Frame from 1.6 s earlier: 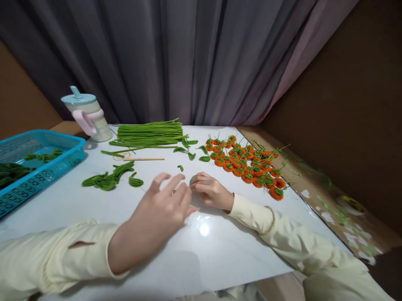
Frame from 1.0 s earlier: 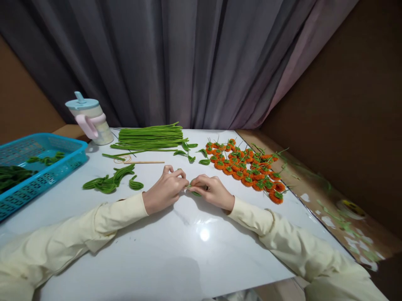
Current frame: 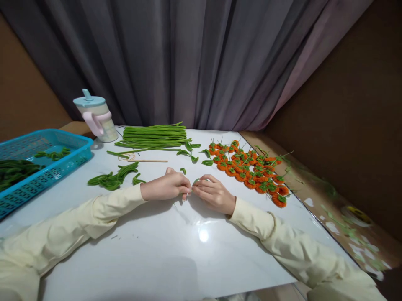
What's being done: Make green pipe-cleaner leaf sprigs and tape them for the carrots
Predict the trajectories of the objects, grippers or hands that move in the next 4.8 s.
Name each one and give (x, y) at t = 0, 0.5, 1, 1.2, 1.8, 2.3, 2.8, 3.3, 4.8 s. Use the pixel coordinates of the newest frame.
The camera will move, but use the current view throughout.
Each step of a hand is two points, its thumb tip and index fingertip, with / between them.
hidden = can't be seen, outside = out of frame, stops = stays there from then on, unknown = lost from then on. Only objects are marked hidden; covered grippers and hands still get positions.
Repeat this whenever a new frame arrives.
green floral tape roll: (197, 182) hidden hidden hidden hidden hidden (203, 198) (199, 199) (199, 198)
left hand: (190, 190)/(186, 200) (184, 184)/(186, 193) (192, 186)/(185, 196) (191, 187)/(186, 198) (194, 195)/(186, 197) (188, 196)/(184, 200) (197, 197)/(186, 200) (197, 194)/(186, 197) (188, 184)/(187, 191)
right hand: (198, 192)/(190, 194) (191, 189)/(189, 191) (191, 192)/(189, 192) (191, 193)/(190, 193) (190, 191)/(190, 195) (189, 196)/(189, 201) (191, 195)/(187, 198) (191, 193)/(188, 195) (194, 191)/(190, 194)

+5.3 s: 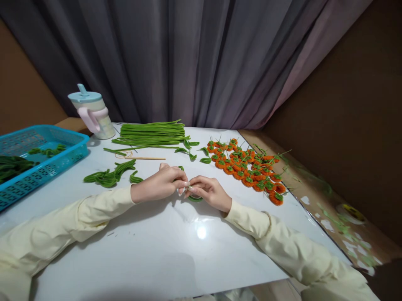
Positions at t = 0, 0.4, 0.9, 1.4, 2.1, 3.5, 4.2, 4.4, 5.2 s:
green pipe-cleaner leaf sprig: hidden hidden (168, 205) (173, 204) hidden hidden (181, 176) (182, 174) (196, 176)
green floral tape roll: (195, 195) (196, 196) (194, 198) (195, 199) (192, 190) hidden (189, 206) stops
left hand: (189, 182)/(183, 192) (192, 185)/(182, 196) (191, 189)/(177, 199) (193, 191)/(182, 200) (191, 205)/(185, 215) (202, 220)/(190, 231) (194, 164)/(191, 178) (192, 160)/(193, 173) (189, 173)/(191, 176)
right hand: (190, 189)/(187, 187) (189, 190)/(188, 194) (188, 195)/(182, 195) (188, 197)/(185, 197) (191, 214)/(194, 215) (200, 224)/(199, 225) (203, 204)/(180, 185) (203, 181)/(189, 179) (197, 180)/(202, 174)

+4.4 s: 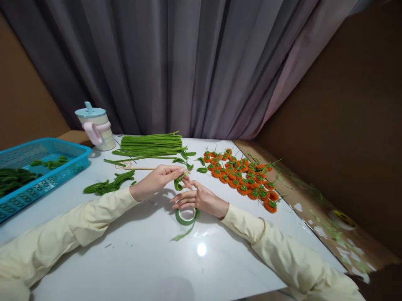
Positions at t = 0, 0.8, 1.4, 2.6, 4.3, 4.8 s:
green pipe-cleaner leaf sprig: (179, 182) (192, 184) (199, 188) (196, 161) stops
bunch of green pipe-cleaner leaves: (108, 186) (108, 186) (108, 186) (108, 186) (139, 188) (164, 190)
left hand: (188, 170)/(189, 181) (185, 181)/(187, 185) (190, 184)/(185, 192) (196, 154)/(194, 153) (138, 200)/(142, 176) (163, 206)/(171, 183)
right hand: (198, 189)/(186, 188) (193, 188)/(198, 183) (206, 204)/(201, 198) (275, 258)/(264, 248) unknown

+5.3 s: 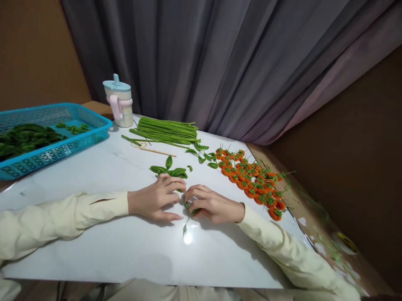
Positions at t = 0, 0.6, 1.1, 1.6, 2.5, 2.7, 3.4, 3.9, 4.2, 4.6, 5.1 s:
green floral tape roll: (193, 207) (211, 202) (221, 208) (233, 215) (236, 202) (237, 202) hidden hidden hidden hidden hidden
left hand: (180, 218)/(175, 206) (186, 223)/(201, 204) (220, 206)/(216, 209) (228, 199)/(231, 191) (192, 197)/(195, 197) (191, 197)/(195, 200) (186, 186)/(186, 190) (188, 189)/(191, 193) (188, 186)/(188, 189) stops
right hand: (192, 215)/(191, 216) (209, 192)/(211, 195) (214, 190)/(216, 194) (210, 205)/(207, 201) (201, 201)/(197, 204) (202, 200)/(197, 203) (195, 193)/(193, 198) (196, 193)/(191, 197) (197, 193)/(194, 197) stops

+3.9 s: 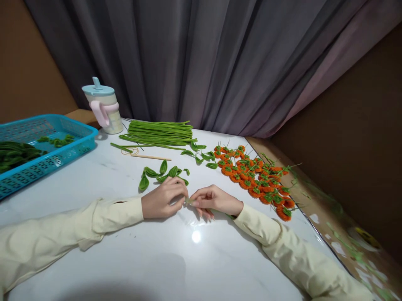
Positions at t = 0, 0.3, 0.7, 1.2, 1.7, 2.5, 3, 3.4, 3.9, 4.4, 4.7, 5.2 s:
green pipe-cleaner leaf sprig: (143, 183) (143, 183) (143, 183) (143, 183) (143, 183) (143, 183) (142, 177) (142, 173) (183, 184) (188, 191) (191, 196) (193, 196)
left hand: (184, 198)/(188, 201) (184, 195)/(185, 197) (184, 193)/(186, 194) (182, 194)/(185, 194) (185, 195)/(189, 197) (184, 191)/(188, 192) (165, 184)/(162, 177) (146, 174)/(140, 178) (181, 186)/(179, 183) (186, 192)/(188, 191) (184, 196)/(190, 195) (180, 198)/(193, 201)
right hand: (192, 203)/(189, 207) (194, 202)/(191, 206) (195, 203)/(194, 206) (196, 203)/(195, 205) (196, 201)/(192, 203) (192, 199)/(190, 189) (192, 197)/(191, 201) (193, 197)/(192, 204) (196, 198)/(194, 204) stops

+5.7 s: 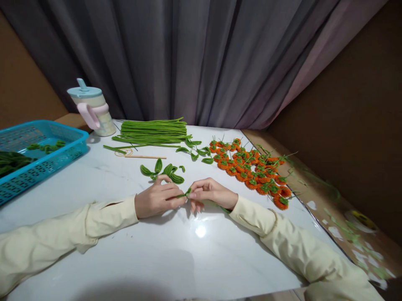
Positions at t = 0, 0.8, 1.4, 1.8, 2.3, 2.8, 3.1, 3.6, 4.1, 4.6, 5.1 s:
green pipe-cleaner leaf sprig: (184, 195) (183, 196) (187, 191) (186, 189) (183, 191) (183, 194) (183, 196) (178, 199) (176, 203) (177, 193) (182, 191)
left hand: (177, 198)/(186, 203) (179, 198)/(181, 205) (180, 196)/(187, 192) (177, 191)/(185, 190) (178, 187)/(183, 190) (185, 189)/(183, 195) (188, 193)/(185, 197) (187, 194)/(183, 200) (184, 201)/(176, 204) (187, 186)/(181, 195) (179, 189)/(182, 192)

